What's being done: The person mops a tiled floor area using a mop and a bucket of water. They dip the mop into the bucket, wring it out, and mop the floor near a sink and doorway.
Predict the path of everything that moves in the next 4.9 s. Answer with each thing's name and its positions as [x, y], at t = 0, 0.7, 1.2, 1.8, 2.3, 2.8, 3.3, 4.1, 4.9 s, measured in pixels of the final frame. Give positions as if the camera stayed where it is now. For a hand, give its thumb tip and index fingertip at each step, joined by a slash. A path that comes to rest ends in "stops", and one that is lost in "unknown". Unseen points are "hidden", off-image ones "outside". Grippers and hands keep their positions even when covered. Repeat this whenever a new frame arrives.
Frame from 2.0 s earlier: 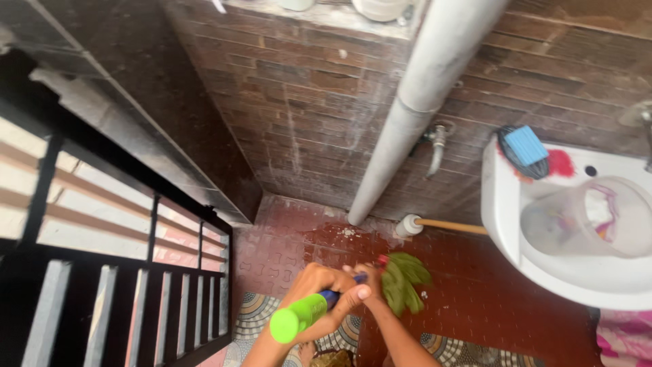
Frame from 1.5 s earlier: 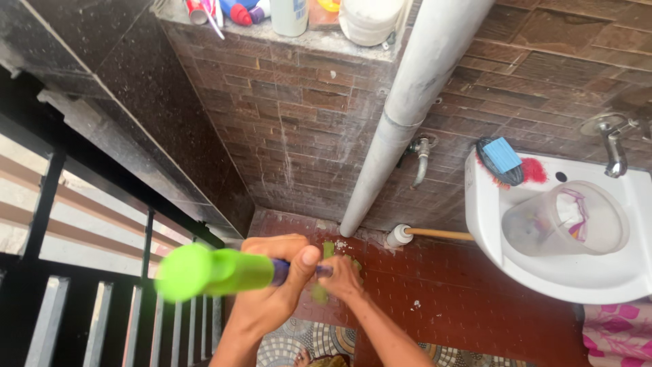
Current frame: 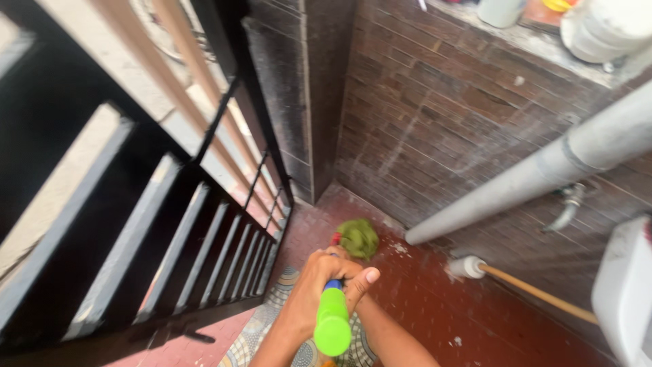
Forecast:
mop with blue handle and green head: [334, 275] [407, 341] [402, 327] [298, 296] [304, 223] [335, 214] [349, 242] [315, 241] [301, 314]
left hand: [377, 271]/[353, 285] [425, 320]/[419, 352] [424, 333]/[403, 345] [327, 291]/[307, 305] [305, 207]/[310, 233] [339, 187]/[342, 215] [347, 200]/[344, 233] [304, 205]/[314, 239] [304, 325]/[297, 334]
right hand: [328, 267]/[330, 260] [401, 340]/[407, 341] [402, 314]/[406, 317] [288, 279]/[292, 283] [301, 209]/[314, 216] [335, 215]/[347, 215] [358, 252]/[367, 257] [329, 251]/[331, 250] [304, 285]/[306, 287]

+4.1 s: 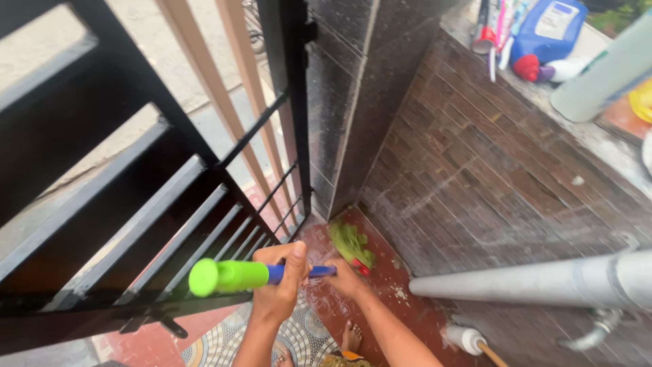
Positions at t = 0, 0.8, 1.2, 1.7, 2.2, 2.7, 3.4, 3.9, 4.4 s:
mop with blue handle and green head: [311, 271] [273, 341] outside outside outside outside outside outside outside
left hand: [304, 246]/[304, 281] outside outside outside outside outside outside unknown
right hand: [324, 279]/[327, 278] [289, 305]/[290, 307] outside outside outside outside outside outside outside

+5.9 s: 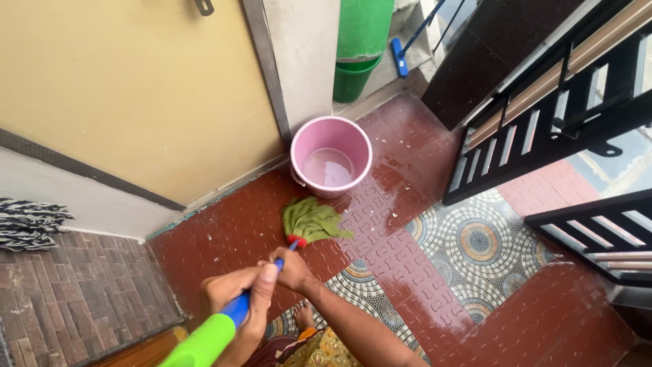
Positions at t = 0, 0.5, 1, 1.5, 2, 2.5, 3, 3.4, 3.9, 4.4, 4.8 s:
mop with blue handle and green head: [273, 269] [357, 238] [390, 242] [410, 136] [398, 45] [414, 35] [424, 38] [438, 39] [461, 50] outside outside
left hand: [275, 265]/[275, 283] [360, 235]/[363, 251] [416, 203]/[403, 225] [456, 95]/[432, 118] outside/[400, 24] outside/[426, 2] outside/[439, 8] outside/[458, 20] [432, 102]/[430, 72] outside outside
right hand: [265, 265]/[275, 265] [351, 228]/[360, 236] [384, 251]/[390, 255] [393, 148]/[400, 148] [381, 112]/[396, 99] [340, 94]/[320, 69] [342, 97]/[324, 61] [429, 101]/[438, 86] [446, 40]/[454, 48] [457, 59]/[471, 28] [379, 83]/[385, 69]

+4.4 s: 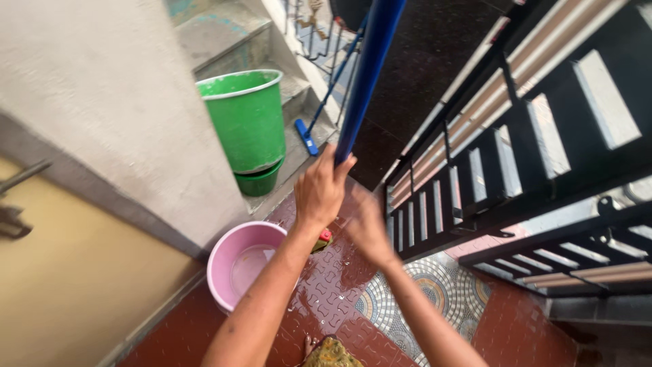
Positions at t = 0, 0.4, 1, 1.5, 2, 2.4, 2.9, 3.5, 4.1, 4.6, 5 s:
mop with blue handle and green head: [344, 148] [315, 143] [259, 230] [241, 187] [254, 203] [231, 193] [235, 181] [265, 171] [348, 187] [365, 211] [357, 192]
left hand: [354, 159]/[343, 155] [313, 154]/[299, 132] [258, 229]/[256, 223] [219, 197]/[226, 196] [225, 212]/[236, 211] [204, 226]/[201, 204] [241, 219]/[234, 218] [260, 190]/[256, 187] [217, 271]/[255, 262] [233, 245]/[248, 249] [246, 254]/[248, 256]
right hand: [345, 217]/[350, 183] [275, 234]/[280, 212] [246, 254]/[246, 247] [239, 240]/[237, 226] [246, 262]/[246, 247] [217, 230]/[220, 208] [236, 215]/[237, 185] [255, 238]/[256, 229] [245, 207]/[251, 209] [254, 216]/[262, 220] [246, 225]/[256, 227]

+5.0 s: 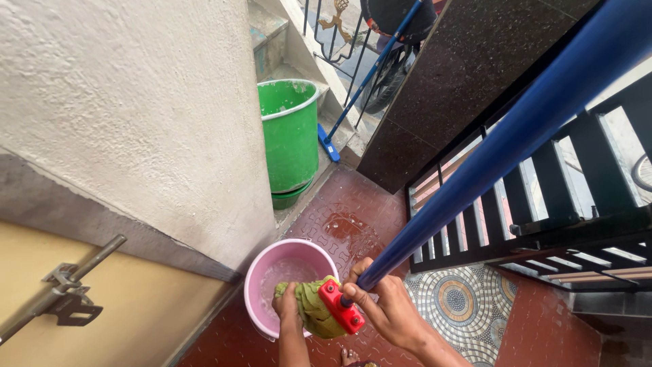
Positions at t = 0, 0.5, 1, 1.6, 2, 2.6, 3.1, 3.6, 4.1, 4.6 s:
mop with blue handle and green head: [428, 224] [431, 221] [444, 176] [360, 89] [288, 113] [288, 113] [288, 113] [277, 102] [307, 101] [337, 102]
left hand: [295, 285]/[296, 285] [287, 282]/[285, 282] [321, 231]/[322, 224] [390, 92]/[362, 81] [349, 92]/[339, 88] [330, 85]/[326, 82] [293, 54]/[290, 54] [275, 63]/[274, 63] [298, 29]/[277, 26] [339, 2]/outside
right hand: [346, 288]/[352, 287] [354, 288]/[356, 287] [392, 204]/[395, 201] [387, 159]/[390, 141] [392, 148]/[394, 138] [327, 102]/[329, 97] [294, 74]/[294, 71] [261, 76]/[273, 64] [292, 69]/[294, 74] [330, 79]/[330, 83]

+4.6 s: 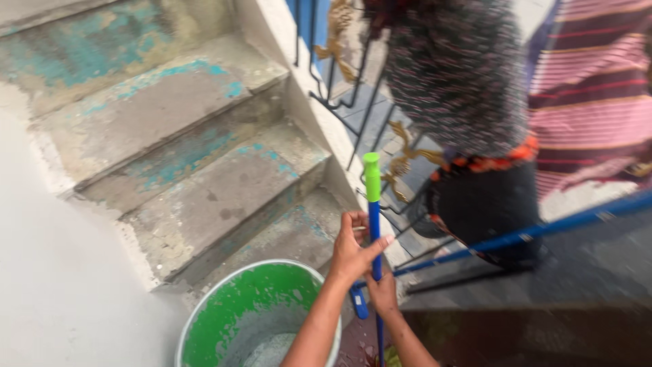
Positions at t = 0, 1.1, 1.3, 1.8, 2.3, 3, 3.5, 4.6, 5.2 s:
mop with blue handle and green head: [376, 260] [407, 337] [411, 347] outside outside outside outside outside outside
left hand: [390, 241]/[366, 219] [492, 362]/outside outside outside outside outside outside outside outside
right hand: [366, 272]/[365, 272] [404, 360]/[404, 357] [403, 365]/[403, 362] outside outside outside outside outside outside

